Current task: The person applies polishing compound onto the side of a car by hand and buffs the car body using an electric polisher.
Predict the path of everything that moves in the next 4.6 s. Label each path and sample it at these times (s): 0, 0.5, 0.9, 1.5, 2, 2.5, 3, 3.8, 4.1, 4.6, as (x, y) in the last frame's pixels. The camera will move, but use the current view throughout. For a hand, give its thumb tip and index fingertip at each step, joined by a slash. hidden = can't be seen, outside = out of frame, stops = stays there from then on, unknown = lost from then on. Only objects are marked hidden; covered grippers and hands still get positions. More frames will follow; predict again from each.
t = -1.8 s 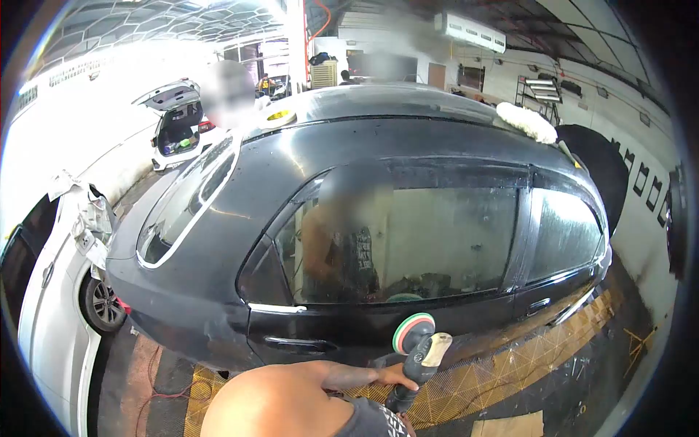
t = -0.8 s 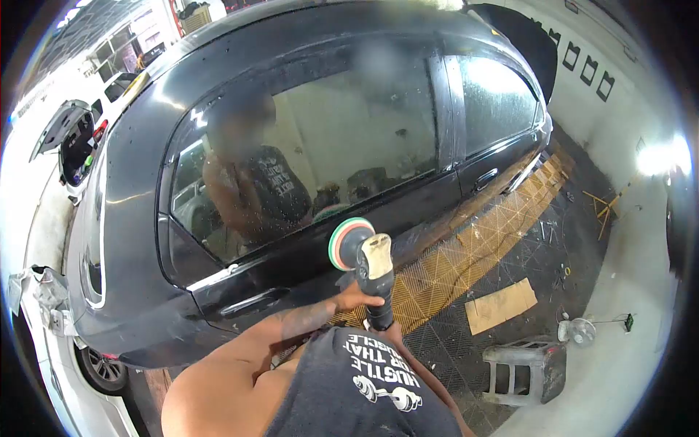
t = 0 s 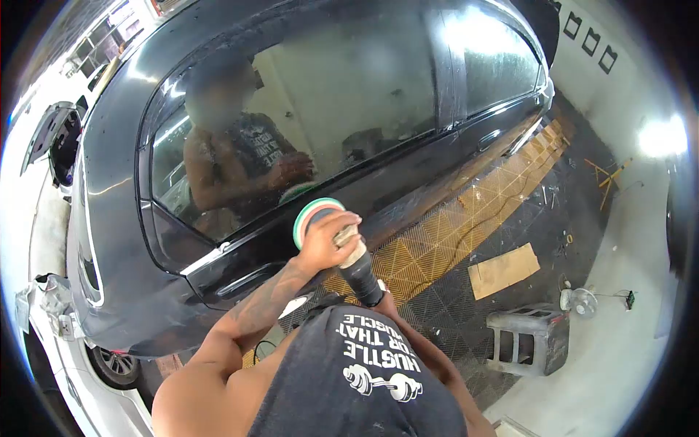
black electric polisher with green pad: (347, 253) (363, 243) (351, 249) (265, 287) (212, 317) (197, 313) (188, 315) (167, 307) (157, 295) (133, 264)
left hand: (357, 240)/(358, 218) (378, 228)/(383, 214) (359, 232)/(363, 221) (248, 287)/(248, 275) (186, 319)/(182, 310) (160, 317)/(155, 308) (151, 316)/(147, 306) (128, 307)/(125, 299) (117, 297)/(113, 287) (86, 260)/(86, 246)
right hand: (362, 302)/(372, 292) (364, 303)/(371, 290) (351, 276)/(355, 264) (281, 305)/(285, 293) (240, 336)/(244, 323) (255, 347)/(259, 334) (244, 335)/(250, 322) (228, 324)/(228, 312) (222, 317)/(223, 303) (206, 311)/(209, 295)

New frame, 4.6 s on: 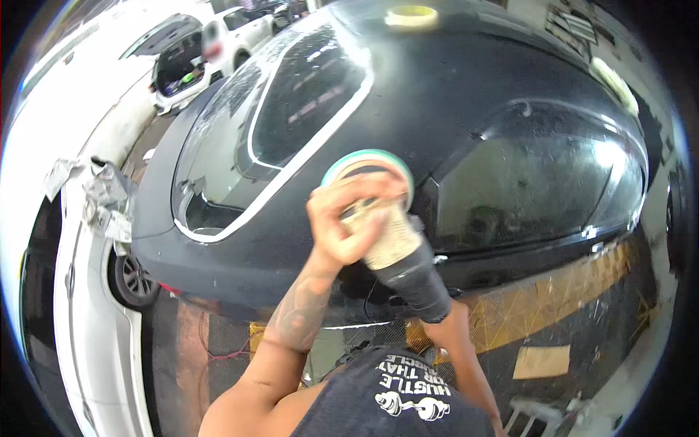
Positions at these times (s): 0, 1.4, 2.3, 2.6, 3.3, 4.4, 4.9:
black electric polisher with green pad: (393, 243) (444, 201) (423, 215) (449, 198) (462, 190) (455, 199) (420, 213)
left hand: (382, 212)/(390, 191) (457, 130)/(466, 119) (424, 138)/(434, 125) (463, 126)/(468, 114) (482, 119)/(487, 108) (463, 126)/(470, 112) (406, 157)/(413, 139)
right hand: (420, 317)/(427, 303) (445, 305)/(456, 287) (431, 315)/(443, 292) (448, 305)/(458, 282) (457, 300)/(467, 276) (462, 302)/(459, 282) (448, 306)/(450, 286)

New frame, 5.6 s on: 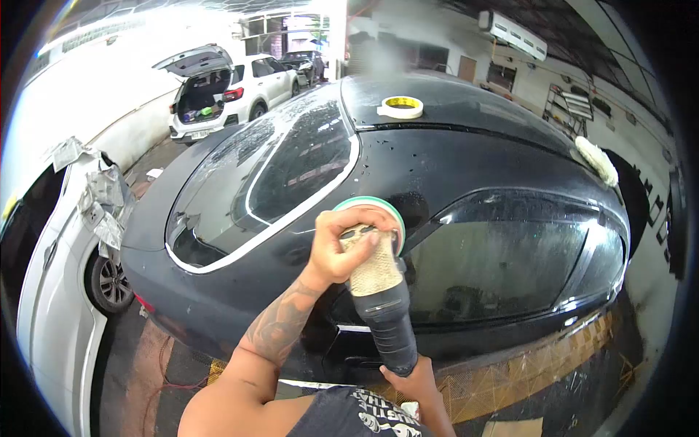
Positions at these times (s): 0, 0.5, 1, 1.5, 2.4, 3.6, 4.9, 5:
black electric polisher with green pad: (378, 284) (295, 303) (334, 294) (355, 292) (368, 296) (384, 274) (351, 282) (353, 280)
left hand: (375, 239)/(384, 229) (268, 263)/(277, 255) (322, 245)/(336, 236) (354, 247)/(365, 236) (375, 260)/(385, 246) (391, 222)/(400, 211) (341, 229)/(353, 218) (344, 227)/(356, 215)
right hand: (382, 369)/(394, 358) (325, 383)/(342, 364) (354, 378)/(356, 363) (358, 375)/(373, 358) (374, 373)/(382, 355) (387, 366)/(399, 350) (363, 370)/(371, 353) (364, 370)/(372, 352)

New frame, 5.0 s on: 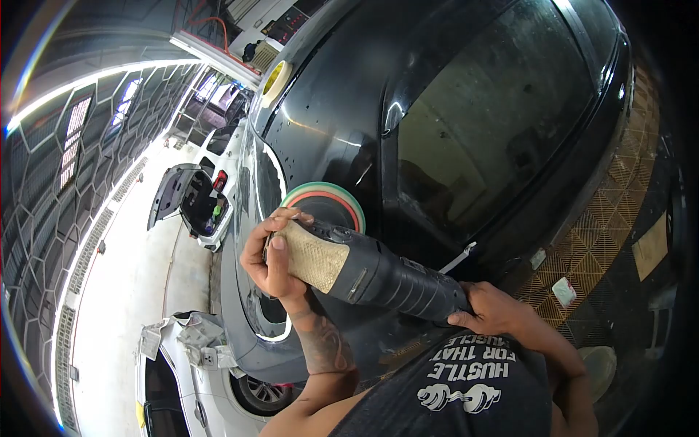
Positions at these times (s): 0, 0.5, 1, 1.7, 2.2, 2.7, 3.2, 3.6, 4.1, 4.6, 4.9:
black electric polisher with green pad: (352, 262) (372, 224) (373, 219) (364, 254) (356, 276) (352, 297) (355, 285) (346, 311) (354, 313) (322, 250) (331, 322)
left hand: (280, 239)/(283, 218) (293, 184)/(301, 160) (294, 178)/(304, 154) (293, 228)/(294, 207) (286, 264)/(288, 244) (286, 297)/(286, 279) (288, 274)/(292, 255) (285, 311)/(286, 297) (291, 309)/(293, 295) (239, 211)/(253, 194) (264, 319)/(267, 304)
right hand: (446, 326)/(453, 295) (467, 305)/(468, 283) (469, 300)/(471, 278) (460, 312)/(460, 288) (455, 320)/(454, 296) (455, 330)/(453, 306) (454, 340)/(448, 308) (441, 349)/(441, 322) (435, 357)/(442, 324) (425, 338)/(443, 315) (431, 357)/(432, 331)

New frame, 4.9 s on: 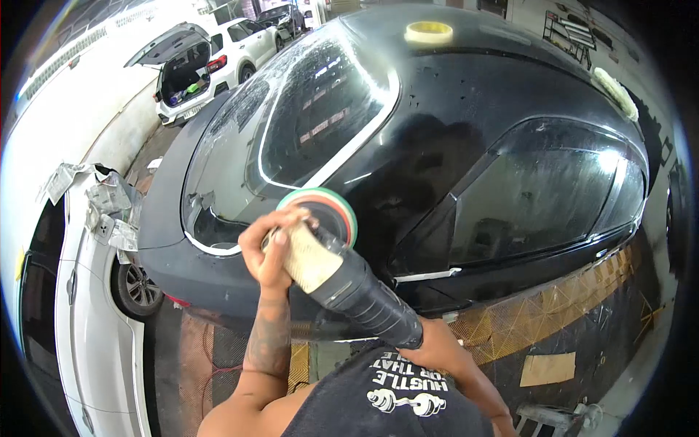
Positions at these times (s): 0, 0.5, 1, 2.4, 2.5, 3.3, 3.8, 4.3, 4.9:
black electric polisher with green pad: (341, 273) (388, 276) (394, 288) (418, 253) (428, 242) (448, 226) (441, 230) (423, 239) (375, 285)
left hand: (285, 234)/(295, 218) (376, 245)/(384, 229) (397, 267)/(405, 253) (415, 198)/(424, 183) (428, 183)/(438, 169) (464, 161)/(471, 146) (450, 172)/(461, 155) (421, 184)/(433, 167) (352, 269)/(355, 250)
right hand: (402, 348)/(407, 325) (408, 339)/(418, 320) (415, 343)/(422, 331) (433, 341)/(435, 316) (443, 337)/(435, 314) (442, 323)/(450, 299) (440, 323)/(447, 302) (434, 326)/(440, 304) (411, 338)/(414, 317)

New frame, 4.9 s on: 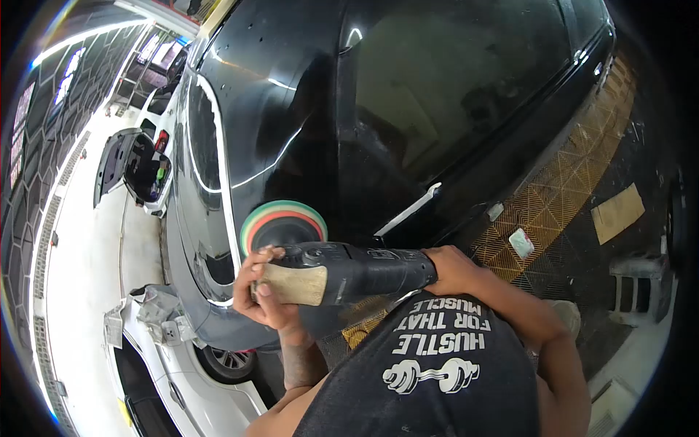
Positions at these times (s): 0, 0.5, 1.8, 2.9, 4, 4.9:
black electric polisher with green pad: (330, 269) (337, 296) (342, 247) (280, 274) (260, 203) (263, 196)
left hand: (261, 285)/(259, 265) (295, 309)/(288, 298) (281, 239)/(278, 219) (205, 266)/(205, 248) (161, 172)/(170, 147) (161, 159)/(171, 135)
right hand: (425, 287)/(418, 262) (421, 300)/(416, 280) (429, 284)/(429, 261) (409, 317)/(389, 251) (413, 292)/(404, 210) (427, 283)/(418, 201)

